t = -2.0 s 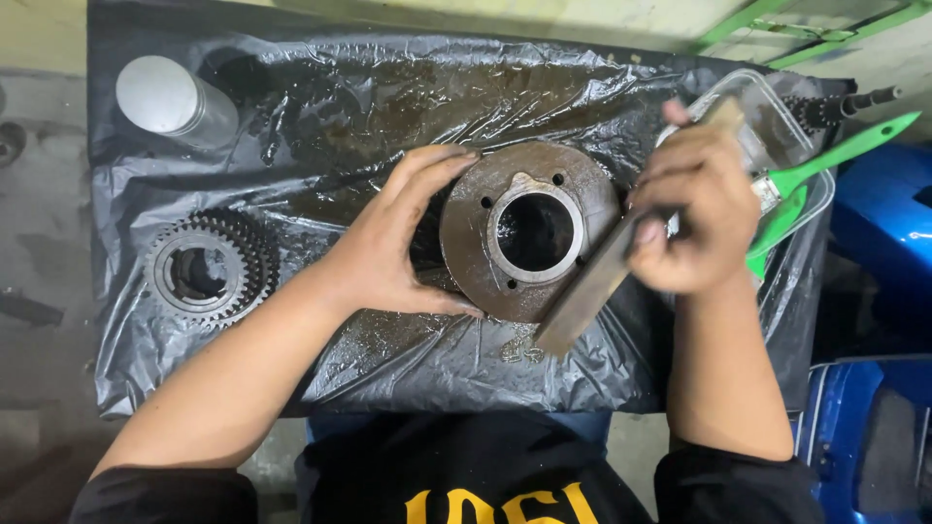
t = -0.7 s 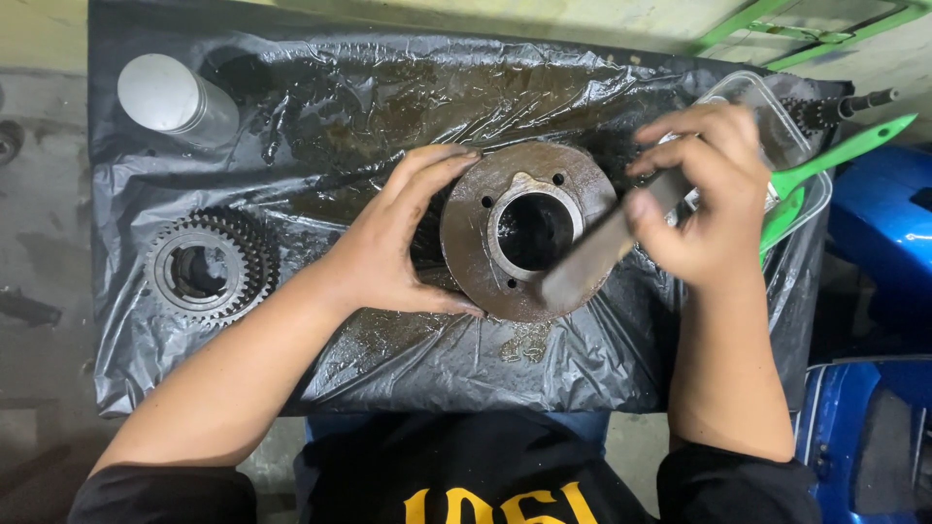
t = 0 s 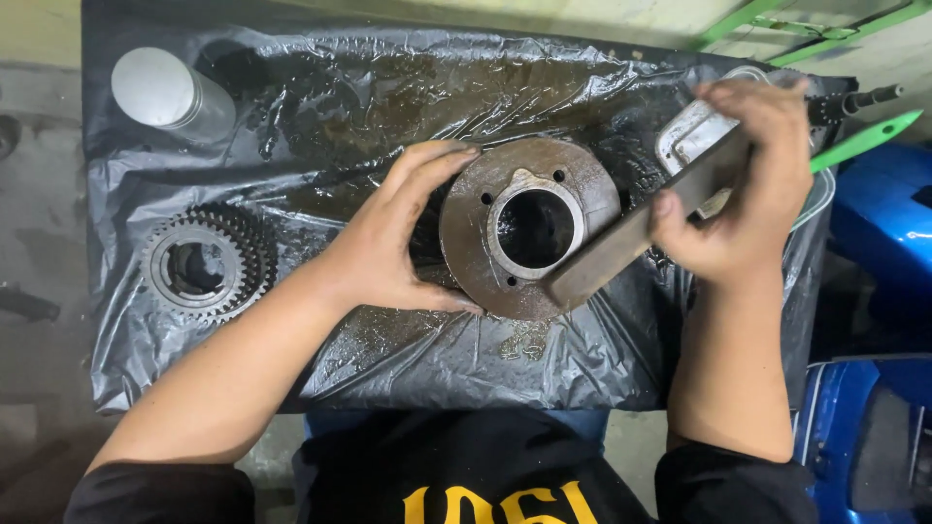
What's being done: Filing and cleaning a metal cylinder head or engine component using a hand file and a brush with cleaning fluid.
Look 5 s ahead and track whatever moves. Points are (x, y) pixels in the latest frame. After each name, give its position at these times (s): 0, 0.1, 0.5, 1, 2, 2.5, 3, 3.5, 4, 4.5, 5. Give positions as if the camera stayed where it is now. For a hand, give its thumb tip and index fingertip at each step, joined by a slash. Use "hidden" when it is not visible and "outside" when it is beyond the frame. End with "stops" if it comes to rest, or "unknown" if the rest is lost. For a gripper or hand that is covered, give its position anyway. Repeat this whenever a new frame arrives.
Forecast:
flat metal hand file: (671, 201) (665, 205) (674, 201) (665, 207) (639, 220) (631, 235) (628, 235) (623, 238) (633, 232) (628, 235) (639, 228)
right hand: (665, 188)/(711, 111) (650, 195)/(701, 113) (667, 191)/(731, 85) (662, 197)/(728, 84) (632, 219)/(695, 106) (606, 253)/(682, 133) (605, 256)/(677, 138) (594, 264)/(676, 145) (604, 251)/(713, 130) (601, 255)/(701, 134) (623, 236)/(736, 125)

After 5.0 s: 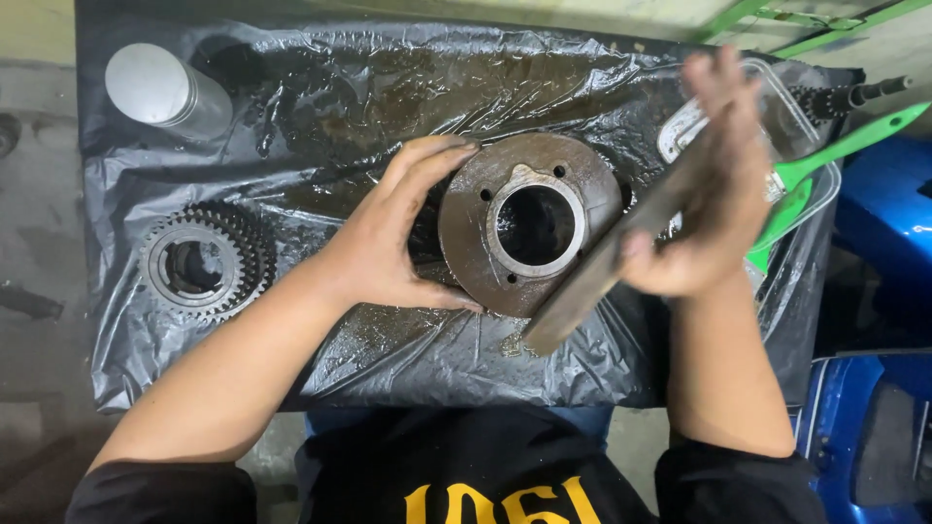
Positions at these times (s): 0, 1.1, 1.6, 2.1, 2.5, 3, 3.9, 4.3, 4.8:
flat metal hand file: (641, 224) (685, 184) (684, 184) (691, 183) (661, 200) (669, 187) (618, 232) (656, 195) (649, 199)
right hand: (625, 232)/(740, 118) (688, 179)/(822, 58) (681, 180)/(806, 57) (694, 172)/(825, 43) (660, 195)/(771, 87) (667, 170)/(790, 59) (608, 228)/(700, 117) (655, 186)/(766, 85) (652, 186)/(769, 88)

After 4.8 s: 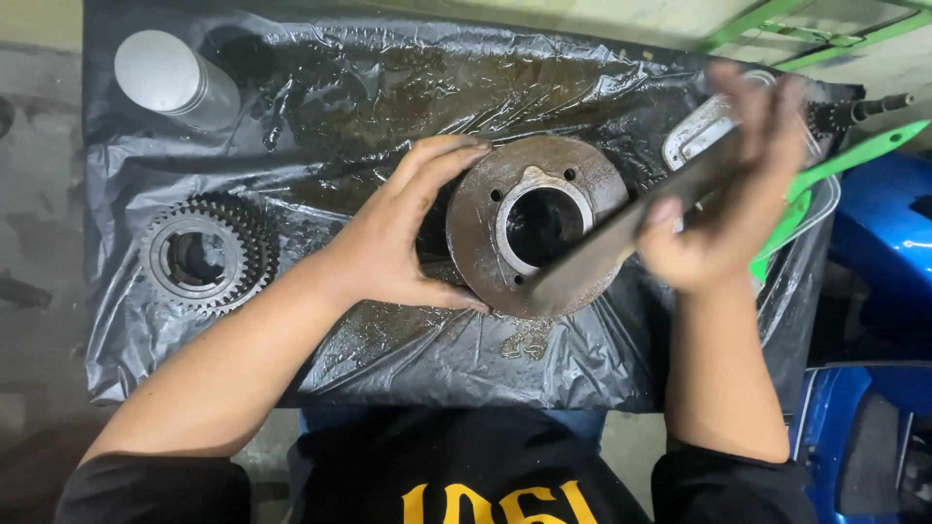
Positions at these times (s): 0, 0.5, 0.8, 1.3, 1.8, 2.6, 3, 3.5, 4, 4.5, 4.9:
flat metal hand file: (660, 204) (669, 202) (686, 200) (675, 207) (678, 210) (651, 226) (711, 186) (708, 176) (707, 170) (712, 165) (678, 205)
right hand: (662, 192)/(785, 99) (665, 192)/(790, 82) (680, 196)/(800, 84) (673, 207)/(776, 87) (678, 211)/(788, 96) (649, 227)/(753, 110) (711, 188)/(853, 80) (708, 163)/(848, 63) (701, 160)/(839, 56) (710, 157)/(849, 52) (667, 198)/(791, 85)

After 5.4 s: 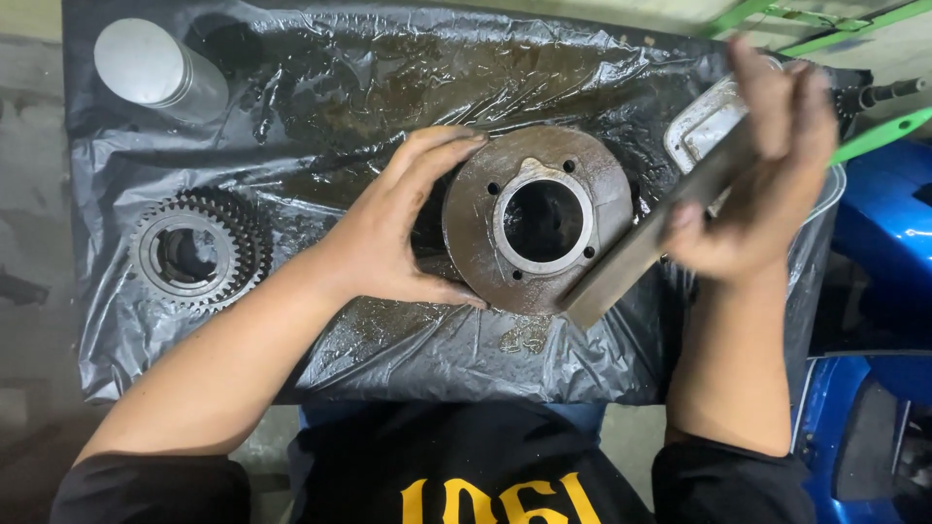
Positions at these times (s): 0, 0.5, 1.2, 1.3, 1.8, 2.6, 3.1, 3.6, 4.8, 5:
flat metal hand file: (690, 196) (709, 183) (713, 179) (671, 209) (663, 208) (699, 178) (681, 183) (676, 190) (716, 184) (735, 176)
right hand: (679, 190)/(816, 79) (701, 181)/(845, 65) (709, 182)/(857, 66) (663, 209)/(777, 86) (658, 206)/(758, 84) (700, 173)/(817, 50) (685, 181)/(791, 60) (679, 186)/(766, 63) (723, 174)/(706, 151) (783, 161)/(768, 154)

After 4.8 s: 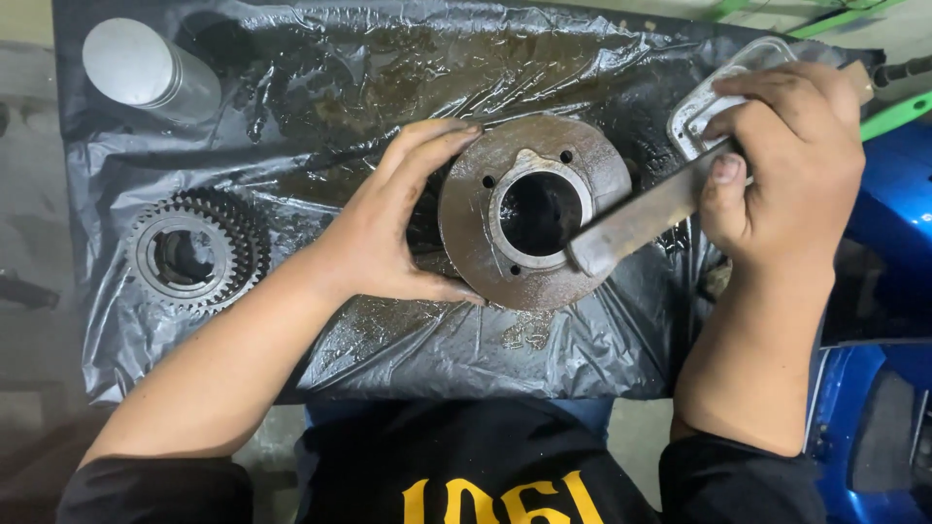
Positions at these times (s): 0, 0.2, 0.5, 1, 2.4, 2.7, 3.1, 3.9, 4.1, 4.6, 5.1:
flat metal hand file: (719, 172) (740, 163) (850, 135) (702, 223) (661, 240) stops
green-handled paintbrush: (872, 128) (872, 128) (872, 128) (872, 128) (872, 128) (847, 168) (903, 174) outside outside (838, 170) (839, 151)
clear plastic tub: (754, 125) (754, 125) (754, 125) (754, 125) (754, 125) (754, 125) (767, 147) (774, 152) (775, 149) (771, 145) (762, 138)
right hand: (727, 162)/(710, 138) (791, 146)/(775, 140) (763, 200)/(798, 166) (688, 279)/(675, 232) (827, 206)/(841, 215) (848, 136)/(861, 148) (896, 142)/(925, 149) outside outside (754, 139)/(779, 173) (807, 129)/(834, 121)

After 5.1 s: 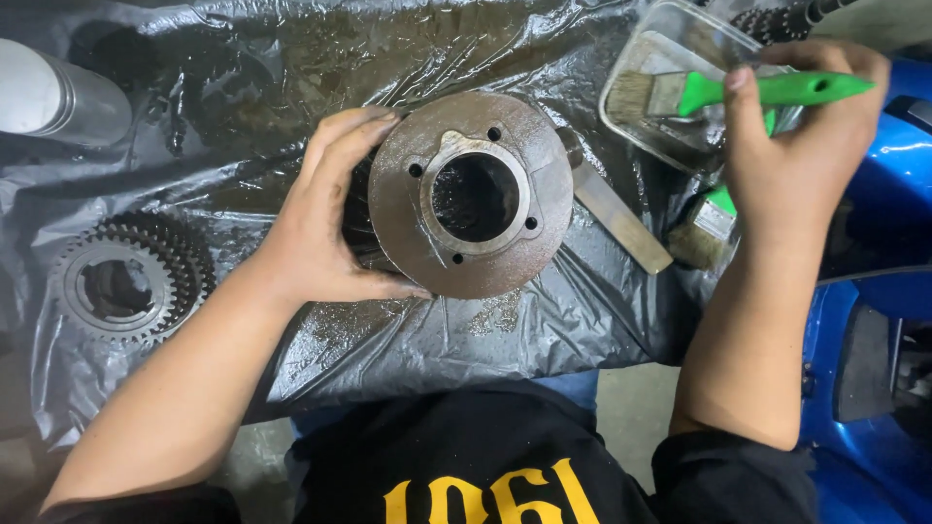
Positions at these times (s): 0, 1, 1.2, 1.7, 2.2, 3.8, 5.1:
green-handled paintbrush: (728, 92) (802, 60) (788, 65) (764, 69) (787, 42) (762, 29) (748, 63)
clear plastic tub: (696, 87) (714, 73) (704, 72) (697, 71) (732, 55) (735, 51) (718, 73)
right hand: (743, 73)/(770, 62) (794, 38)/(847, 13) (774, 48)/(810, 0) (755, 56)/(780, 12) (778, 35)/(809, 19) (740, 9)/outside (738, 38)/(747, 52)

